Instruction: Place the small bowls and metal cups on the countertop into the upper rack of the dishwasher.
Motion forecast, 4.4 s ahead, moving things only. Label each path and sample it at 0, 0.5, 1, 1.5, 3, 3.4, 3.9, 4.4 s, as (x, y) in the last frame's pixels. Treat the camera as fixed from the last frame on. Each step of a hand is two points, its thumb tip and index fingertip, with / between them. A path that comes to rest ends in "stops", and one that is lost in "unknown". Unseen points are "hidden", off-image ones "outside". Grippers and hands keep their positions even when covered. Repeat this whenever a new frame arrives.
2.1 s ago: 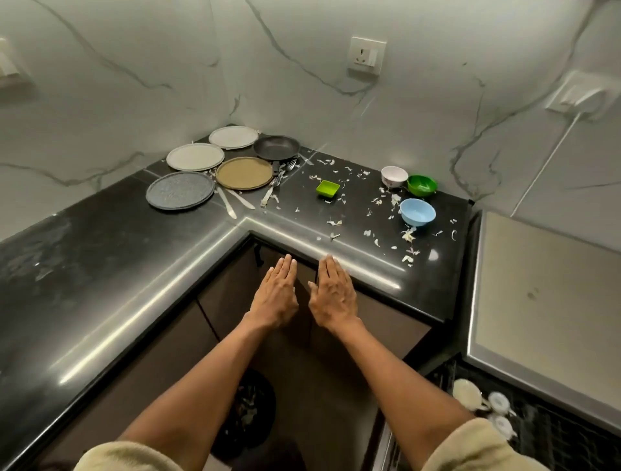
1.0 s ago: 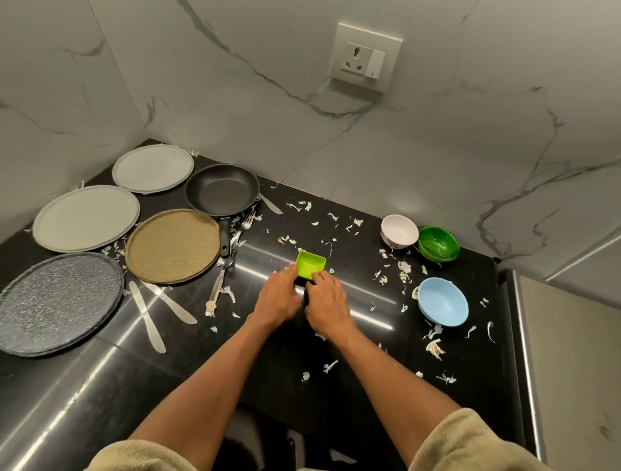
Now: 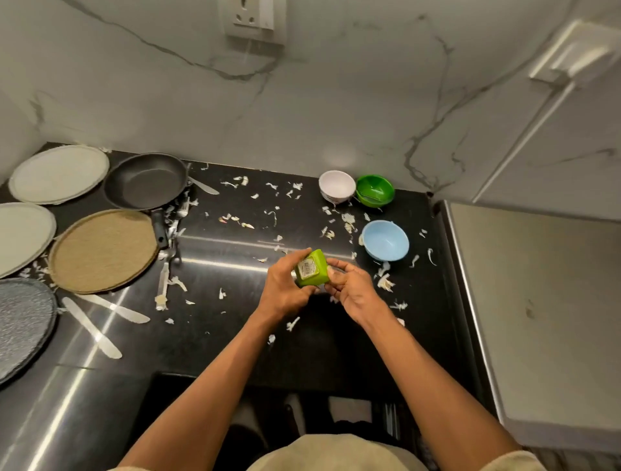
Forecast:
small lime-green square bowl: (311, 268) (406, 342) outside outside (562, 445) stops
left hand: (318, 294)/(312, 256) (424, 381)/(418, 340) outside outside outside/(573, 455) outside/(573, 455) outside outside
right hand: (330, 276)/(328, 265) (426, 372)/(427, 341) outside outside (564, 468)/(573, 463) outside/(577, 467) outside outside

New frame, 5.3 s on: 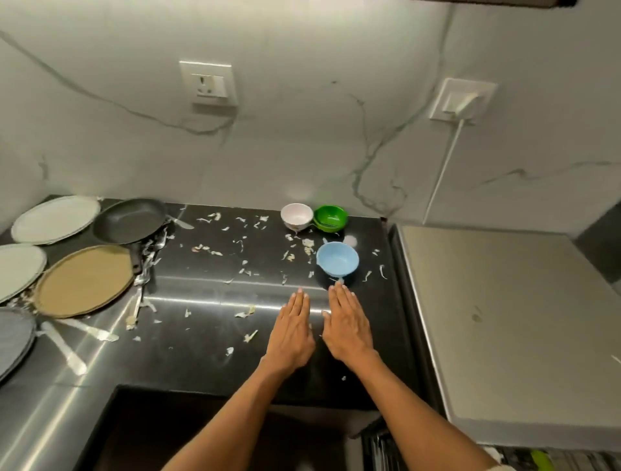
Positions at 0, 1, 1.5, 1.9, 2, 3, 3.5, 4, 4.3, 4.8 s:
light blue bowl: (338, 259) (338, 256) (365, 277) (439, 347) (469, 377) outside outside outside outside outside
left hand: (306, 320)/(304, 291) (325, 282)/(324, 254) (365, 303)/(356, 260) (445, 382)/(437, 324) (468, 410)/(463, 346) outside outside outside outside outside
right hand: (328, 311)/(334, 282) (346, 278)/(339, 274) (379, 275)/(380, 270) (468, 356)/(467, 350) (497, 385)/(498, 376) outside outside outside outside outside

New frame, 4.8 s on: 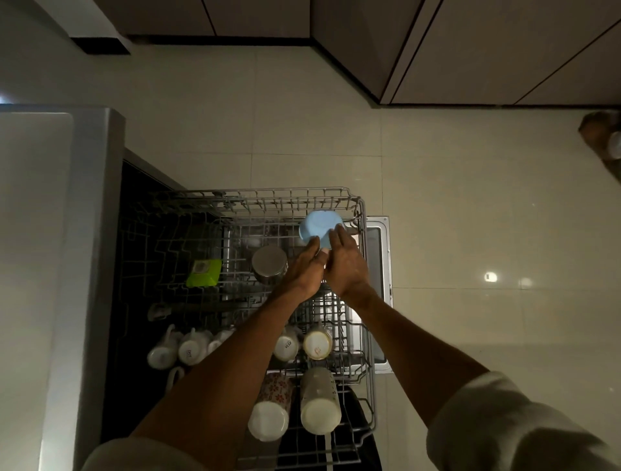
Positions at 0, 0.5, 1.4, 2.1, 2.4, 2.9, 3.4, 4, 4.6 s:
left hand: (324, 246)/(317, 235) (320, 260)/(310, 239) outside outside outside outside outside outside outside
right hand: (322, 260)/(335, 230) (317, 275)/(331, 240) outside outside outside outside outside outside outside

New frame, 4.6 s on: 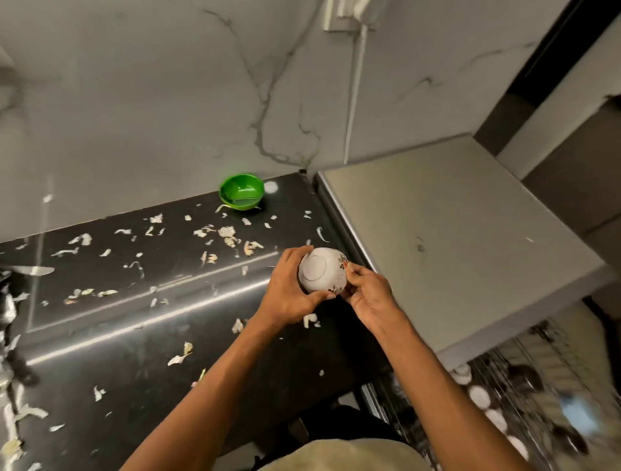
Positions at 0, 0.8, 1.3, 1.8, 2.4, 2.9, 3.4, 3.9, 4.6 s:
white floral bowl: (322, 271) (554, 385) (604, 415) (579, 389) (548, 372) stops
left hand: (332, 296)/(315, 253) (567, 419)/(570, 364) (620, 443)/(619, 396) (595, 406)/(594, 383) (553, 385)/(560, 376) (558, 386)/(555, 372) (549, 389)/(554, 370) (546, 389)/(565, 367) (434, 315)/(447, 278)
right hand: (343, 268)/(338, 264) (561, 419)/(589, 388) (614, 445)/outside (583, 400)/(601, 395) (543, 379)/(572, 383) (550, 387)/(566, 382) (553, 390)/(575, 380) (565, 400)/(590, 380) (456, 314)/(464, 279)

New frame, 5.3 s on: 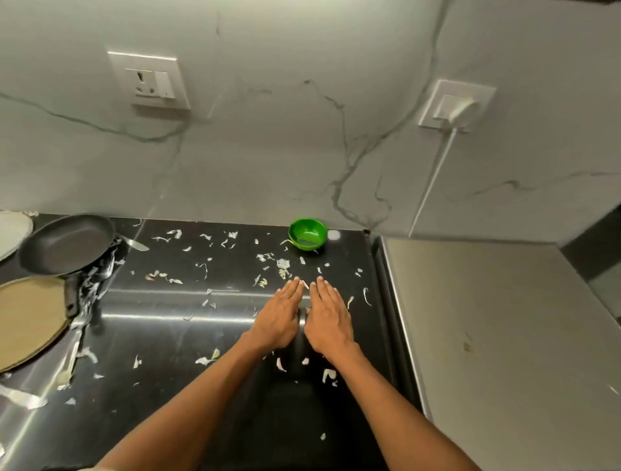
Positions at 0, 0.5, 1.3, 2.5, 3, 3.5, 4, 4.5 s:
round green bowl: (308, 234) (308, 234) (317, 262) outside outside outside outside outside
left hand: (296, 302)/(298, 275) (290, 268)/(288, 246) (312, 280)/(308, 244) outside outside outside outside outside
right hand: (310, 304)/(315, 273) (303, 267)/(300, 246) (323, 266)/(319, 257) outside outside outside outside outside

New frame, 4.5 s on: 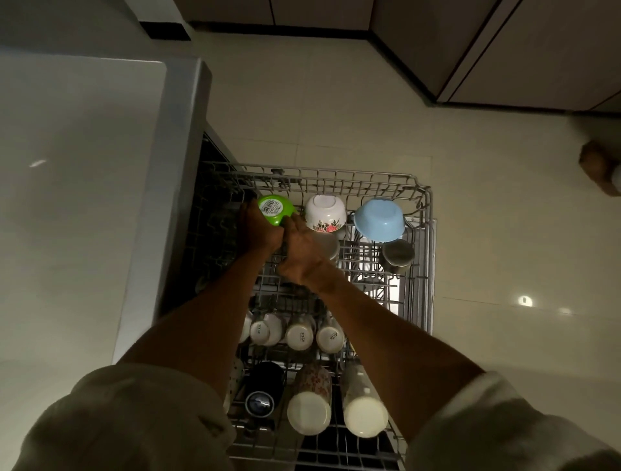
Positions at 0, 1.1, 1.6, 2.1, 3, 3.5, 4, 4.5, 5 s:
grey wire upper dishwasher rack: (306, 294) (306, 294) (306, 294) (306, 294) (306, 294) (306, 294) (306, 294) (305, 297) (260, 293)
left hand: (287, 224)/(257, 204) (284, 231)/(263, 209) (318, 299)/(309, 262) (404, 365)/(400, 318) (465, 366)/(426, 334) (470, 365)/(427, 338) (466, 367)/(429, 345) (471, 360)/(427, 349) (418, 351)/(368, 345)
right hand: (278, 267)/(287, 217) (269, 269)/(279, 229) (325, 316)/(326, 277) (422, 359)/(408, 315) (461, 334)/(422, 314) (473, 332)/(428, 321) (448, 305)/(419, 308) (426, 293)/(425, 295) (371, 288)/(373, 290)

